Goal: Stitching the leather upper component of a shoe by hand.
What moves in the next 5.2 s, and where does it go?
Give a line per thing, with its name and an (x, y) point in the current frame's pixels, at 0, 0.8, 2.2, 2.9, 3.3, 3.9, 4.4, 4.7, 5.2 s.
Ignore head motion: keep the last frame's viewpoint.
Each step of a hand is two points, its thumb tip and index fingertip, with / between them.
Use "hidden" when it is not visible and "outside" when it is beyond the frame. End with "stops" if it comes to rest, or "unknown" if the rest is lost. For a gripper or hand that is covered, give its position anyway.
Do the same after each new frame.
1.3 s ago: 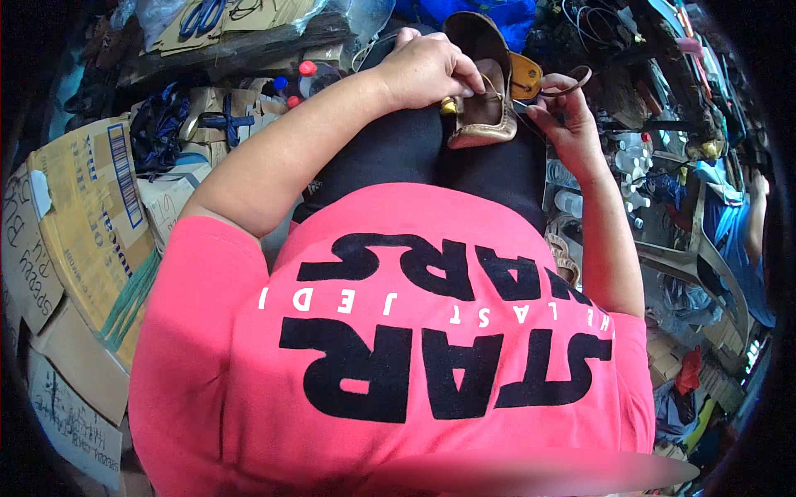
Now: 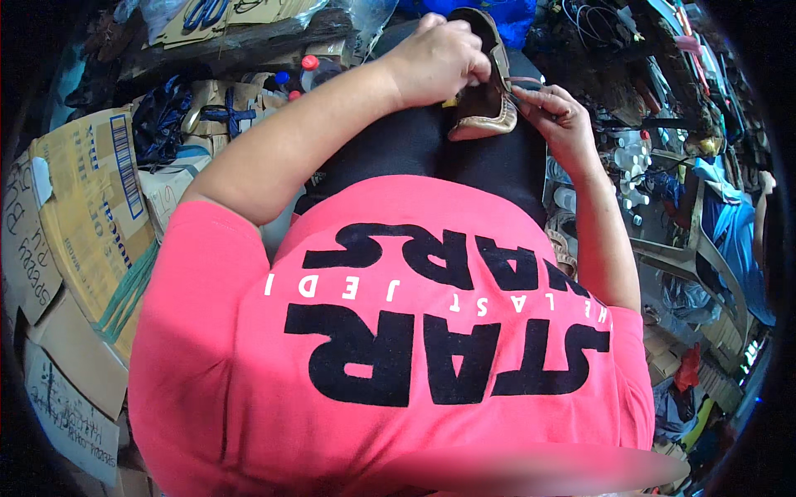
tan stitching thread: (510, 94) (509, 92) (508, 92) (513, 102) (526, 108) (518, 106) (528, 93) (522, 103) (517, 95)
left hand: (472, 82)/(480, 81) (462, 76)/(478, 72) (475, 86)/(480, 73) (470, 84)/(474, 75) (488, 85)/(493, 85) (485, 92)/(486, 84) (465, 64)/(463, 63) (464, 112)/(452, 118) (447, 78)/(455, 52)
right hand: (523, 110)/(513, 90) (526, 103)/(514, 89) (518, 105)/(511, 86) (529, 106)/(529, 99) (546, 128)/(547, 126) (534, 106)/(530, 101) (637, 91)/(624, 83) (561, 133)/(561, 131) (560, 117)/(555, 104)

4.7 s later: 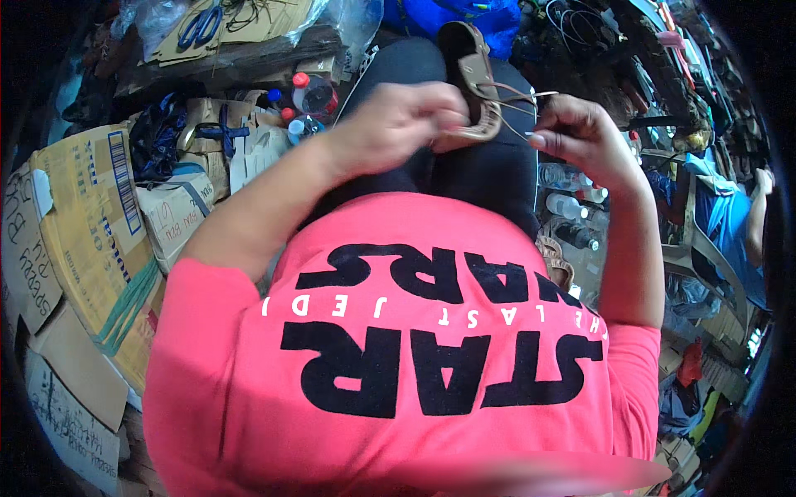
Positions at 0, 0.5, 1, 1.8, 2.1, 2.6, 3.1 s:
left hand: (453, 123)/(442, 129) (437, 91)/(444, 64) (480, 100)/(483, 79) (491, 102)/(496, 92) (488, 101)/(498, 91) (484, 102)/(498, 98) (480, 102)/(494, 103)
right hand: (549, 140)/(550, 138) (549, 124)/(544, 112) (525, 112)/(520, 104) (530, 114)/(525, 108) (527, 114)/(522, 107) (520, 120)/(514, 107) (523, 120)/(510, 107)

